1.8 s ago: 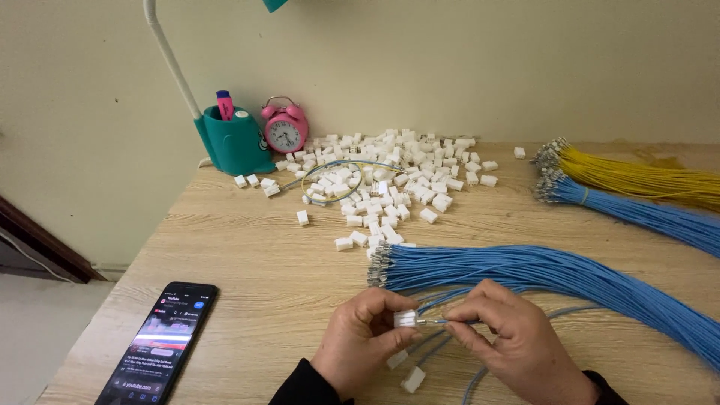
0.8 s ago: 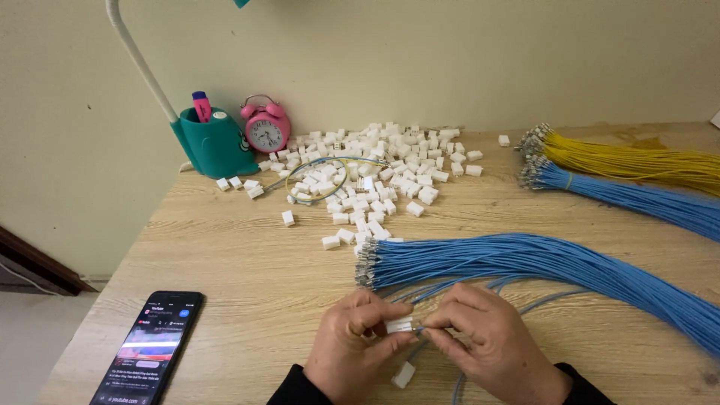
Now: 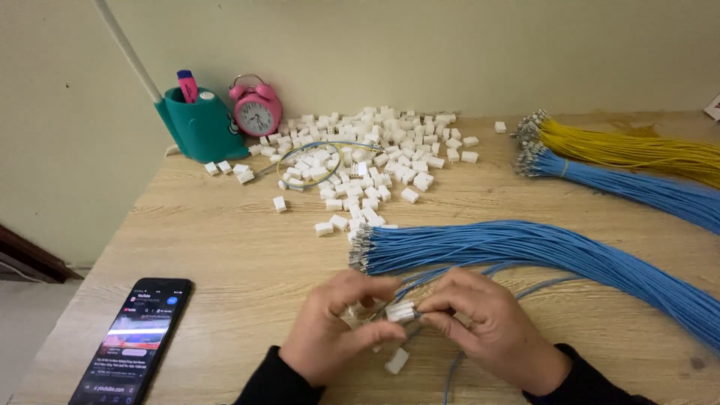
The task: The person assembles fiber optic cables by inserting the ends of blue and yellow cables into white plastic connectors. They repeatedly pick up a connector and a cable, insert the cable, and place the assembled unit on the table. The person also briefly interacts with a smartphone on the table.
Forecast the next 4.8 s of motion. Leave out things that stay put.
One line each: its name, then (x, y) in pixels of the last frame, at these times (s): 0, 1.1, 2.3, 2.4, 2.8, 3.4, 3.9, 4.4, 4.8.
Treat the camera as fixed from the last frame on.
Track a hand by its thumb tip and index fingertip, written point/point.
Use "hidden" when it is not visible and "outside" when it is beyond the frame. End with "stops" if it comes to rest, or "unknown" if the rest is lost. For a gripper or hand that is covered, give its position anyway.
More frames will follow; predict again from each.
white plastic connector: (401, 312) (411, 390) stops
white plastic connector: (323, 228) (323, 228) (323, 228) (323, 228) (323, 228) (351, 256) (381, 285) (393, 275) (387, 278)
blue cable with metal tip: (428, 314) (436, 360) (436, 360) (436, 360) (436, 360) (436, 360) hidden hidden hidden
blue cable with metal tip: hidden (407, 288) (409, 282) (406, 283) (413, 291) (425, 286) stops
left hand: (401, 331)/(396, 285) (361, 284)/(364, 275) (387, 308)/(384, 301) (383, 305)/(385, 301) (366, 272)/(370, 266) (328, 230)/(326, 224) (404, 298)/(397, 269) (388, 286)/(397, 259) (386, 277)/(384, 260)
right hand: (424, 318)/(419, 314) (421, 312)/(416, 301) (418, 275)/(419, 275) (415, 278)/(414, 273) (407, 298)/(403, 289) (423, 293)/(418, 288) (426, 289)/(422, 292) stops

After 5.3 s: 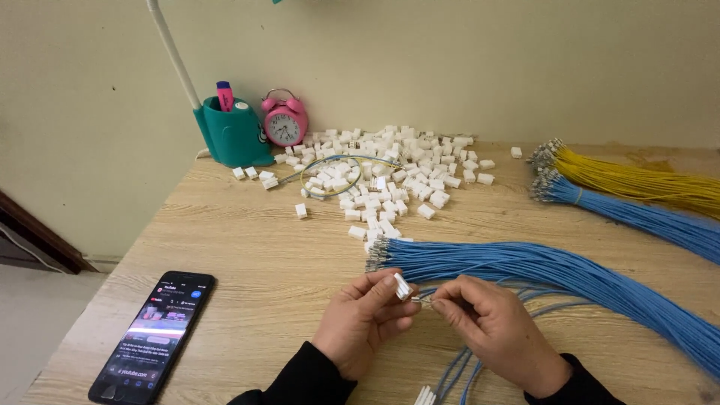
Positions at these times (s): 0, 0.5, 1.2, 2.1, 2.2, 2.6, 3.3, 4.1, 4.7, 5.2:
white plastic connector: (402, 287) (405, 288) (405, 289) (413, 295) (414, 296) (419, 300) (408, 364) (412, 386) stops
white plastic connector: (357, 233) (357, 233) (357, 233) (357, 233) (357, 233) (357, 233) (357, 233) (348, 236) (341, 239) (394, 279)
blue cable with metal tip: (438, 299) (438, 298) (439, 298) (439, 304) (439, 304) (444, 305) (441, 359) stops
blue cable with metal tip: (408, 306) (408, 306) (408, 306) (408, 306) (408, 306) (408, 306) (408, 306) (408, 306) (406, 311) (449, 287)
left hand: (394, 281)/(397, 276) (396, 283)/(399, 279) (396, 285)/(397, 284) (403, 289)/(400, 291) (403, 290)/(400, 291) (408, 297)/(404, 296) (323, 245)/(325, 238) (365, 245)/(365, 229) (349, 245)/(345, 220) (404, 293)/(405, 271)
right hand: (438, 304)/(436, 309) (436, 304)/(437, 306) (437, 303)/(437, 307) (431, 306)/(435, 312) (431, 306)/(435, 312) (432, 309)/(436, 313) (421, 360)/(434, 366) (425, 314)/(424, 314) (404, 312)/(410, 305) (454, 291)/(453, 297)

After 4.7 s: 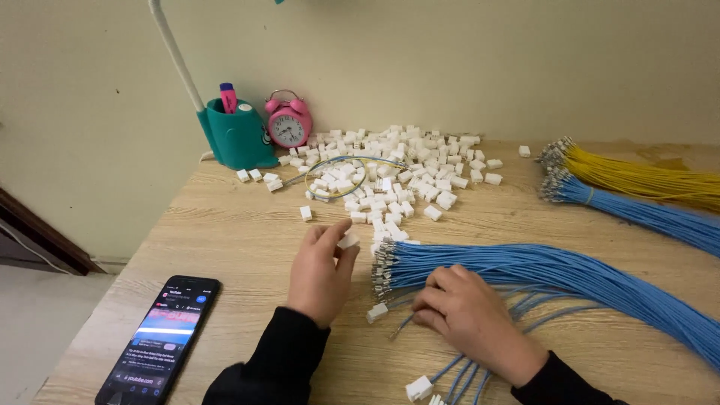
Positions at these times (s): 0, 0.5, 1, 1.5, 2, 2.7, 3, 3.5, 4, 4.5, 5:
white plastic connector: (348, 241) (402, 281) (406, 288) (414, 289) (415, 292) (417, 289) (421, 298) (421, 298) (422, 299) (427, 305) (421, 373)
blue cable with metal tip: (414, 314) (459, 290) (451, 294) (454, 296) (456, 297) (457, 300) (455, 305) (453, 302) (453, 304) (454, 310) (451, 354)
left hand: (356, 247)/(351, 222) (412, 295)/(413, 273) (419, 302)/(415, 281) (423, 301)/(421, 279) (413, 292)/(417, 276) (417, 293)/(419, 277) (422, 301)/(425, 285) (425, 302)/(426, 287) (425, 302)/(427, 290) (418, 298)/(420, 276) (358, 254)/(362, 243)
right hand: (412, 315)/(418, 308) (463, 294)/(462, 300) (458, 296)/(454, 303) (459, 291)/(462, 312) (458, 293)/(466, 314) (455, 299)/(462, 312) (450, 304)/(450, 310) (448, 301)/(449, 311) (449, 301)/(454, 314) (444, 312)/(447, 323) (442, 310)/(439, 306)

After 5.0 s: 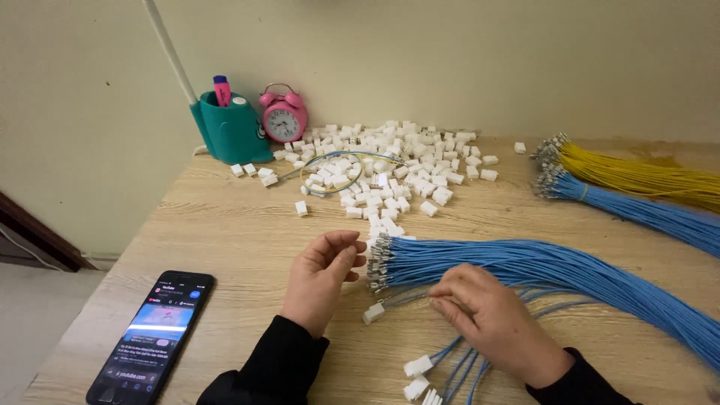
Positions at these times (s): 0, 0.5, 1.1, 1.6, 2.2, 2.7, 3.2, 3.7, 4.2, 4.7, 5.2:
white plastic connector: (300, 208) (300, 208) (300, 208) (308, 206) (404, 275) (409, 283) (400, 284) (407, 284) (409, 287) stops
blue cable with metal tip: hidden hidden (406, 289) (411, 296) (457, 260) (447, 280) (441, 286) (442, 284) (436, 294) stops
left hand: (352, 250)/(357, 239) (350, 250)/(354, 239) (291, 221)/(289, 206) (308, 207)/(302, 209) (411, 288)/(408, 268) (411, 295)/(411, 275) (411, 295)/(410, 273) (412, 295)/(414, 272) (405, 292)/(411, 276) (405, 293)/(414, 276) (409, 296)/(417, 279)
right hand: (435, 305)/(432, 301) (417, 308)/(427, 307) (409, 316)/(429, 321) (407, 299)/(407, 294) (462, 270)/(456, 261) (449, 285)/(446, 285) (442, 290)/(438, 294) (444, 289)/(443, 291) (432, 295)/(432, 294) (432, 294)/(431, 293) (427, 297)/(427, 297)

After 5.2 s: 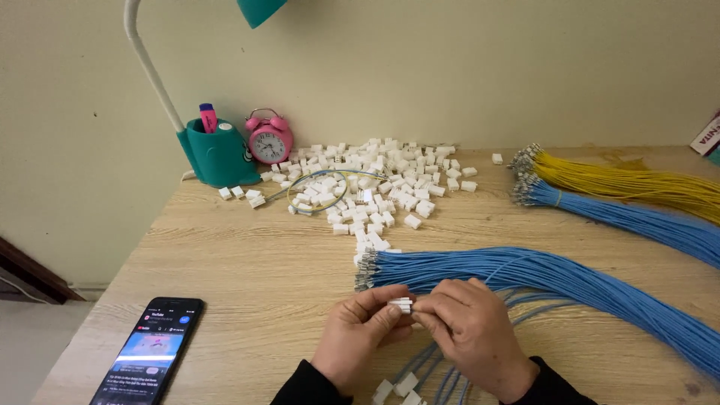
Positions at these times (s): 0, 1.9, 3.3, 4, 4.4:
white plastic connector: (401, 305) (399, 359) stops
blue cable with metal tip: (425, 308) (427, 337) stops
right hand: (414, 310)/(414, 310) (436, 275)/(432, 252) (420, 273)/(423, 270) (428, 276)/(424, 277) (425, 283)/(419, 278)

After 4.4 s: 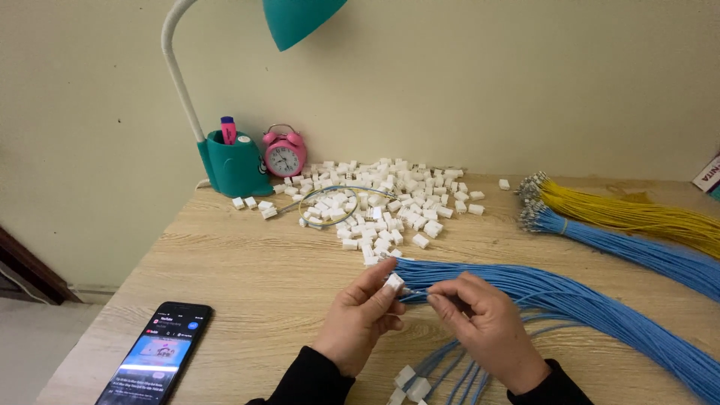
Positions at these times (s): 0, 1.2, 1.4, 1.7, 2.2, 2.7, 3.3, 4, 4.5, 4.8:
white plastic connector: (394, 283) (397, 288) (396, 288) (394, 288) (395, 290) (403, 296) (406, 300) (392, 362) stops
blue cable with metal tip: (430, 294) (432, 295) (431, 296) (429, 301) (431, 301) (431, 304) (432, 306) (424, 351) stops
left hand: (393, 289)/(396, 264) (387, 284)/(389, 278) (387, 286)/(389, 278) (388, 288)/(389, 278) (391, 290)/(391, 279) (399, 299)/(397, 289) (404, 301)/(401, 293) (373, 295)/(369, 294) (381, 306)/(375, 304) (378, 304)/(373, 303)
right hand: (433, 299)/(427, 295) (433, 296)/(433, 306) (433, 296)/(436, 312) (431, 299)/(438, 319) (432, 299)/(441, 319) (427, 302)/(430, 320) (423, 306)/(423, 320) (437, 304)/(430, 293) (429, 305)/(428, 299) (418, 301)/(418, 290)

